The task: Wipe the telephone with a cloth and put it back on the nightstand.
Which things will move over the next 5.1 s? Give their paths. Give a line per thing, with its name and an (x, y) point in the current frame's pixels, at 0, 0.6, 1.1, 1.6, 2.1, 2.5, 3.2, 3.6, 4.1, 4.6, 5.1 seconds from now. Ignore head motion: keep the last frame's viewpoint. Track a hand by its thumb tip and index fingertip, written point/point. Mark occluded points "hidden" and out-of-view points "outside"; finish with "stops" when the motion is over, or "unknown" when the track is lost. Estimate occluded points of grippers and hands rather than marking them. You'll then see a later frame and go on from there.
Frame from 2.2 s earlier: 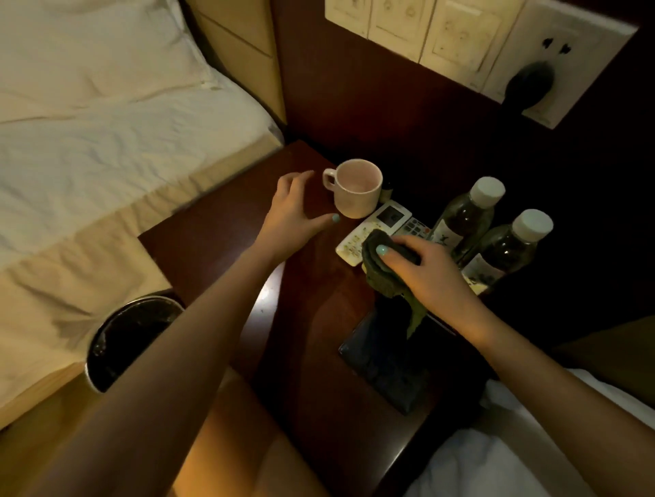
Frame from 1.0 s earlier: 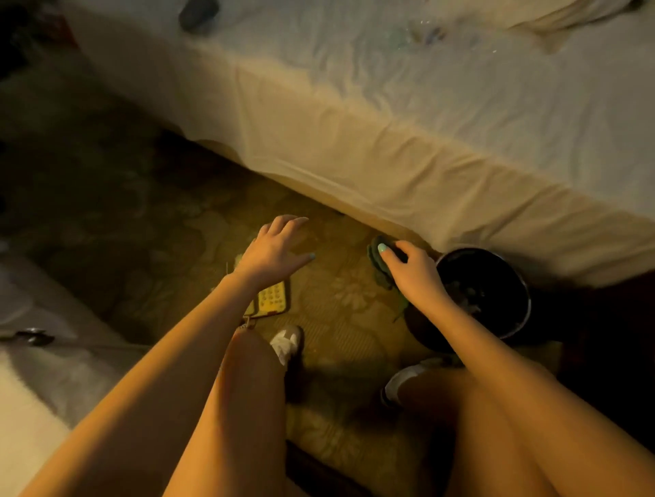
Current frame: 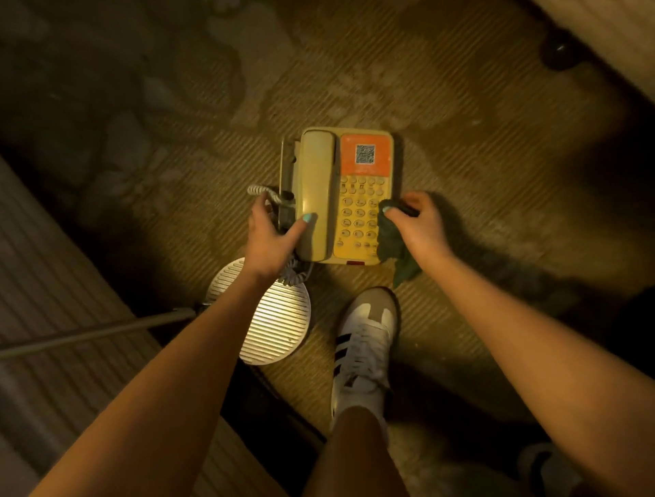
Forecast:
yellowed corded telephone: (342, 197) (350, 205) (476, 149) hidden hidden hidden outside outside outside outside outside
dark green cloth: (394, 240) (398, 244) outside hidden hidden hidden hidden hidden hidden hidden hidden
left hand: (315, 214)/(269, 188) (308, 195)/(301, 187) (519, 46)/(433, 43) unknown
right hand: (384, 209)/(397, 197) (390, 203)/(383, 205) outside/(652, 169) unknown

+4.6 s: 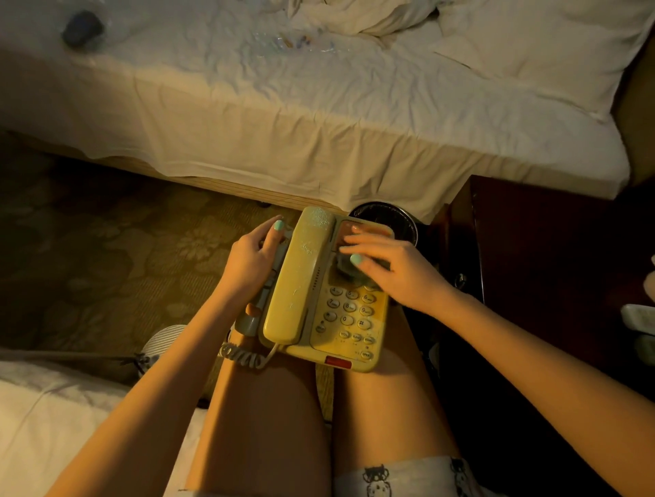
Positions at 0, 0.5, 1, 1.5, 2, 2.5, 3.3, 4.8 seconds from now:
dark green cloth: (357, 267) (360, 215) (350, 217) (367, 229) (360, 293) (336, 237) (332, 337) (354, 356)
left hand: (279, 222)/(280, 212) (278, 220)/(283, 216) (283, 224)/(283, 215) (278, 223)/(284, 223) (273, 222)/(276, 217) (268, 221)/(272, 223) (269, 225)/(273, 228) (270, 233)/(268, 221)
right hand: (355, 260)/(340, 246) (350, 212)/(346, 211) (338, 212)/(332, 207) (370, 227)/(361, 218) (364, 285)/(351, 271) (336, 237)/(335, 221) (326, 342)/(314, 318) (356, 372)/(339, 345)

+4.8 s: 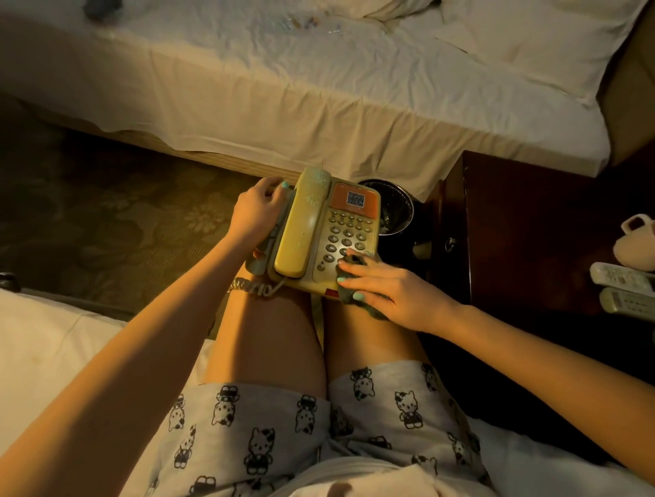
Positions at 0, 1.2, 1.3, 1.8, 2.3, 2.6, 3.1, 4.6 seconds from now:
dark green cloth: (353, 283) (347, 267) (348, 271) (364, 247) (339, 197) (336, 220) (320, 264) (304, 170)
left hand: (281, 183)/(279, 176) (283, 178)/(285, 182) (285, 178)/(287, 183) (286, 177)/(290, 186) (281, 175)/(282, 176) (283, 177)/(283, 177) (284, 178)/(285, 178) (268, 176)/(282, 182)
right hand: (354, 292)/(340, 277) (351, 276)/(344, 255) (350, 282)/(343, 264) (365, 238)/(353, 222) (343, 189)/(340, 176) (339, 216)/(333, 201) (327, 269)/(313, 255) (311, 166)/(300, 163)

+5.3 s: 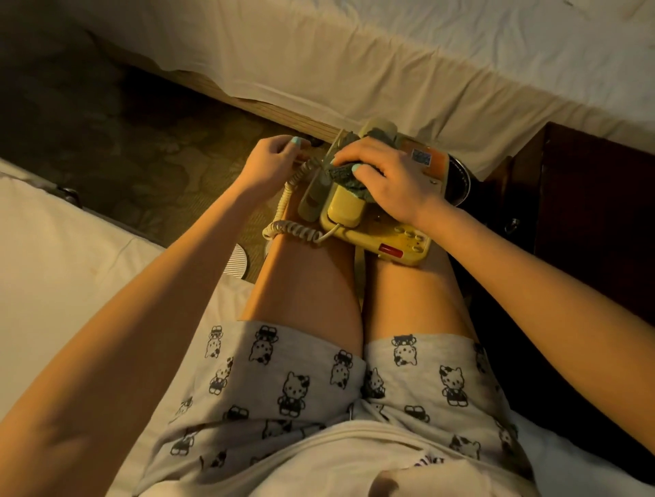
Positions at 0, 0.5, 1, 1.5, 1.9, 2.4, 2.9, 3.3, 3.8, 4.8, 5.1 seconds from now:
yellowed corded telephone: (384, 200) (383, 191) (394, 187) (395, 183) (391, 188) (379, 189) (378, 186) (383, 183) (373, 194) (381, 192) (381, 192)
dark green cloth: (350, 177) (352, 173) (350, 177) (366, 186) (437, 134) (402, 156) (391, 199) (359, 105) (359, 113) (322, 84) (283, 78)
left hand: (296, 139)/(310, 146) (300, 148)/(312, 157) (340, 136)/(342, 155) (339, 160)/(346, 143) (332, 160)/(341, 144) (324, 154)/(335, 142) (318, 157)/(330, 141) (320, 151)/(331, 141) (309, 151)/(322, 147) (323, 69)/(329, 66) (286, 60)/(272, 52)
right hand: (357, 167)/(334, 165) (339, 169)/(341, 161) (320, 200)/(312, 180) (342, 235)/(331, 235) (419, 133)/(431, 106) (392, 160)/(394, 136) (387, 200)/(376, 183) (353, 93)/(351, 100) (355, 103)/(352, 106) (332, 62)/(332, 68) (403, 92)/(403, 88)

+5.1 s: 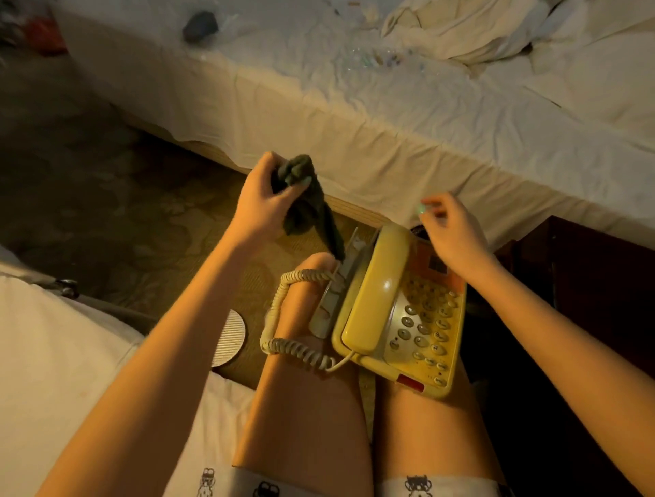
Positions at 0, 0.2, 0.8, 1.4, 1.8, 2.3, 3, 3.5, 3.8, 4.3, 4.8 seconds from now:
yellowed corded telephone: (400, 309) (402, 309) (393, 304) (387, 304) (389, 306) (392, 310) (381, 315) (385, 310) (390, 307) (393, 306) (386, 308)
dark green cloth: (304, 199) (309, 235) (344, 253) (338, 261) (340, 263) (332, 298) (310, 328) (299, 354) (314, 282) (334, 285) (319, 230)
left hand: (308, 183)/(295, 177) (324, 230)/(320, 209) (350, 237)/(354, 239) (348, 254)/(359, 243) (349, 259)/(360, 254) (343, 292)/(356, 288) (317, 333)/(336, 331) (300, 343)/(317, 341) (314, 270)/(330, 261) (337, 282)/(352, 276) (331, 232)/(330, 223)
right hand: (420, 209)/(419, 202) (436, 241)/(438, 236) (424, 239)/(426, 241) (416, 242)/(419, 241) (415, 246)/(419, 243) (414, 249)/(421, 246) (399, 253)/(404, 247) (413, 249)/(421, 245) (414, 247)/(420, 245) (411, 249)/(417, 245) (404, 250)/(407, 246)

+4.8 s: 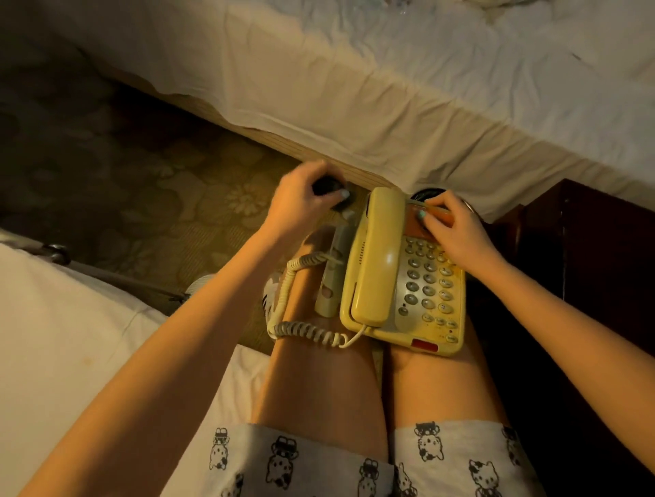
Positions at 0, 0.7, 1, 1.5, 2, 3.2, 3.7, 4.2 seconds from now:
yellowed corded telephone: (402, 272) (412, 276) (417, 275) (429, 271) (413, 266) (401, 269) (401, 268) (390, 272)
dark green cloth: (331, 190) (343, 212) (338, 231) (341, 238) (341, 222) (335, 217) (328, 233) (329, 220)
left hand: (345, 192)/(342, 182) (355, 204)/(365, 196) (359, 218)/(366, 210) (362, 230)/(371, 220) (356, 228)/(359, 215) (354, 201)/(361, 197) (353, 230)/(350, 229) (343, 221)/(346, 217)
right hand: (419, 213)/(422, 208) (430, 215)/(433, 208) (433, 215)/(435, 209) (433, 212)/(438, 206) (427, 206)/(427, 201) (413, 217)/(417, 206) (410, 216)/(413, 205) (402, 204)/(403, 205)

